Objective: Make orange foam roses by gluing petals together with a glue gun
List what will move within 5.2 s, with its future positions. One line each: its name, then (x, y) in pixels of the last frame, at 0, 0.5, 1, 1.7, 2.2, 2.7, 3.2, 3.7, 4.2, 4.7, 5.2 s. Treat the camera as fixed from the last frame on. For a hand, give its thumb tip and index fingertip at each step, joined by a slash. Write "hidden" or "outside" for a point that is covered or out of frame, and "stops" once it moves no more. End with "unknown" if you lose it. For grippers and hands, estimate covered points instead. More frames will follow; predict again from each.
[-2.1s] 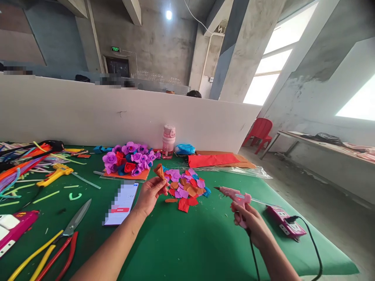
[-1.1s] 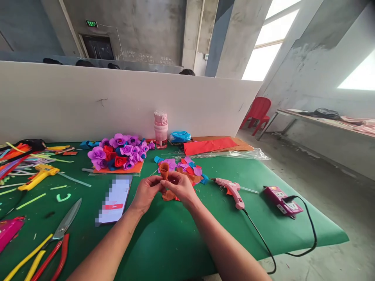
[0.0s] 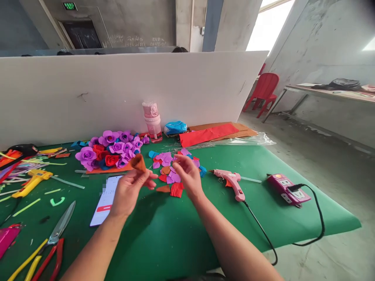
pink hot glue gun: (230, 179) (230, 179) (230, 179) (230, 179) (230, 179) (231, 181) (240, 181) (200, 196) (184, 204) (183, 206) (180, 209)
orange foam rose bud: (139, 163) (99, 165) (86, 172) (150, 167) (141, 166) (162, 181) (161, 184) (162, 184) (163, 184) stops
orange foam petal: (163, 189) hidden hidden (159, 176) (157, 181) (166, 201) (168, 202) (170, 203) stops
left hand: (150, 174)/(150, 175) (124, 182)/(127, 181) (105, 190)/(112, 191) (161, 180)/(156, 180) (154, 179)/(152, 180) (165, 201)/(162, 201) (164, 202)/(163, 202) (161, 202)/(161, 202) (161, 202)/(161, 202) stops
right hand: (173, 166)/(173, 159) (145, 210)/(141, 180) (152, 205)/(147, 202) (155, 187)/(159, 175) (171, 174)/(174, 175) (240, 188)/(245, 196) (240, 198)/(237, 192) (201, 204)/(195, 206) (182, 216)/(185, 209) (184, 218)/(183, 207) (181, 219)/(181, 211)

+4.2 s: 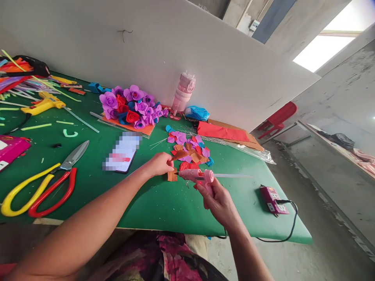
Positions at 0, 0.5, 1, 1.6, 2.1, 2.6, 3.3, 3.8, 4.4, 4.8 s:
pink hot glue gun: (200, 177) (196, 179) (193, 180) (192, 180) (195, 179) (198, 179) (193, 178) (191, 177) (191, 177) (197, 178)

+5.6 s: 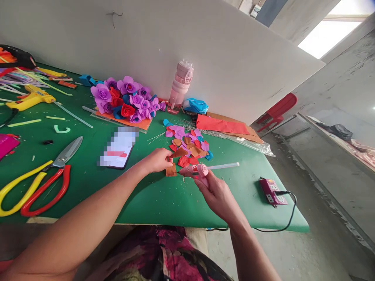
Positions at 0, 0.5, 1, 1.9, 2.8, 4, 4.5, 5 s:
pink hot glue gun: (196, 171) (236, 167) (226, 166) stops
orange foam rose bud: (178, 153) (178, 154) (179, 152) (168, 120) (178, 130) (184, 135) stops
orange foam petal: (171, 170) (171, 170) (172, 170) (185, 138) (192, 137) (190, 139) hidden hidden
left hand: (169, 164)/(170, 166) (171, 164)/(170, 165) (175, 164)/(171, 164) (170, 132)/(166, 135) (182, 147)/(174, 143) (183, 151)/(177, 148) (181, 149)/(176, 148) (181, 147)/(176, 148)
right hand: (197, 181)/(195, 177) (236, 168)/(232, 172) (230, 163)/(232, 171) (189, 138)/(184, 143) (196, 140)/(192, 149) (193, 140)/(184, 145) (193, 139)/(183, 145) (191, 138)/(180, 140)

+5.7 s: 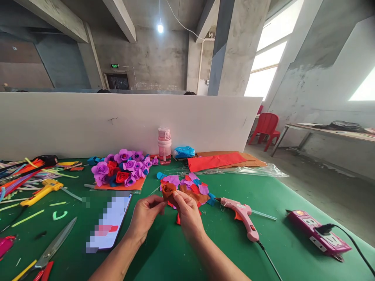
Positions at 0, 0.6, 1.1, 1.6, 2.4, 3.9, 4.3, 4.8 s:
orange foam rose bud: (168, 191) (167, 189) (169, 190) (163, 193) (164, 192) (161, 190) (157, 186) (161, 186)
left hand: (169, 201)/(167, 205) (169, 203)/(166, 206) (169, 204)/(170, 201) (162, 198)/(164, 198) (163, 198)/(165, 198) (166, 201)/(166, 198) (162, 197)/(164, 194) (165, 198)/(165, 197)
right hand: (174, 192)/(166, 194) (165, 201)/(163, 194) (166, 199)/(167, 192) (161, 206)/(163, 197) (163, 205)/(168, 196) (163, 204)/(167, 199) (168, 197)/(166, 191) (167, 199)/(164, 191)

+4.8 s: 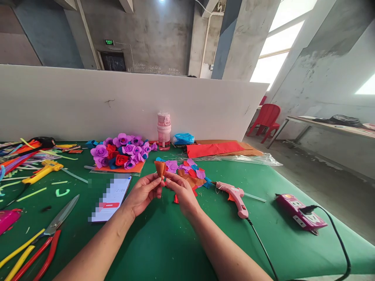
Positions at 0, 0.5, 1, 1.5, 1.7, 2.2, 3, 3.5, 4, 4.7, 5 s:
orange foam rose bud: (160, 168) (161, 169) (158, 171) (165, 174) (167, 173) (159, 169) (153, 160) (151, 163) (154, 166) stops
orange foam petal: hidden hidden hidden hidden hidden hidden hidden (191, 175) (184, 176) (163, 181) (161, 179)
left hand: (163, 179)/(164, 179) (165, 179)/(164, 179) (163, 178)/(160, 179) (162, 180)/(164, 181) (164, 182)/(165, 185) (164, 179)/(165, 181) (155, 172)/(153, 174) (155, 175)/(154, 173) (159, 176)/(158, 176) (162, 178)/(159, 187) (158, 176)/(157, 183)
right hand: (165, 180)/(163, 173) (164, 183)/(160, 174) (169, 176)/(168, 179) (161, 184)/(161, 176) (164, 181)/(163, 178) (165, 180)/(165, 175) (196, 185)/(195, 189) (194, 179)/(193, 178) (186, 170)/(191, 176) (164, 186)/(171, 183) (176, 181)/(178, 178)

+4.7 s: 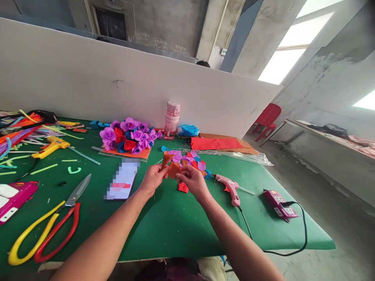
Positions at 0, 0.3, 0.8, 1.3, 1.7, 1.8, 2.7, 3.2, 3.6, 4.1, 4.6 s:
pink hot glue gun: (230, 185) (230, 185) (230, 185) (230, 185) (229, 183) (230, 184) (230, 193) (204, 195) (199, 194) (198, 196) (196, 196)
orange foam rose bud: (167, 158) (165, 158) (168, 157) (170, 160) (178, 167) (179, 172) (180, 178) stops
orange foam petal: (173, 169) (171, 168) (172, 169) (176, 170) (179, 188) (180, 193) (177, 196) stops
left hand: (173, 167)/(168, 175) (168, 165)/(166, 170) (170, 166)/(171, 168) (178, 173)/(176, 170) (181, 184)/(176, 183) (182, 189)/(178, 187) (175, 190)/(175, 192) stops
right hand: (175, 174)/(180, 172) (183, 171)/(185, 167) (181, 174)/(181, 178) (177, 174)/(179, 176) (229, 184)/(232, 187) (232, 188)/(237, 190) (234, 197)/(221, 197) (204, 200)/(202, 206) (201, 200)/(203, 208) (200, 201)/(202, 208) (199, 201)/(199, 207)

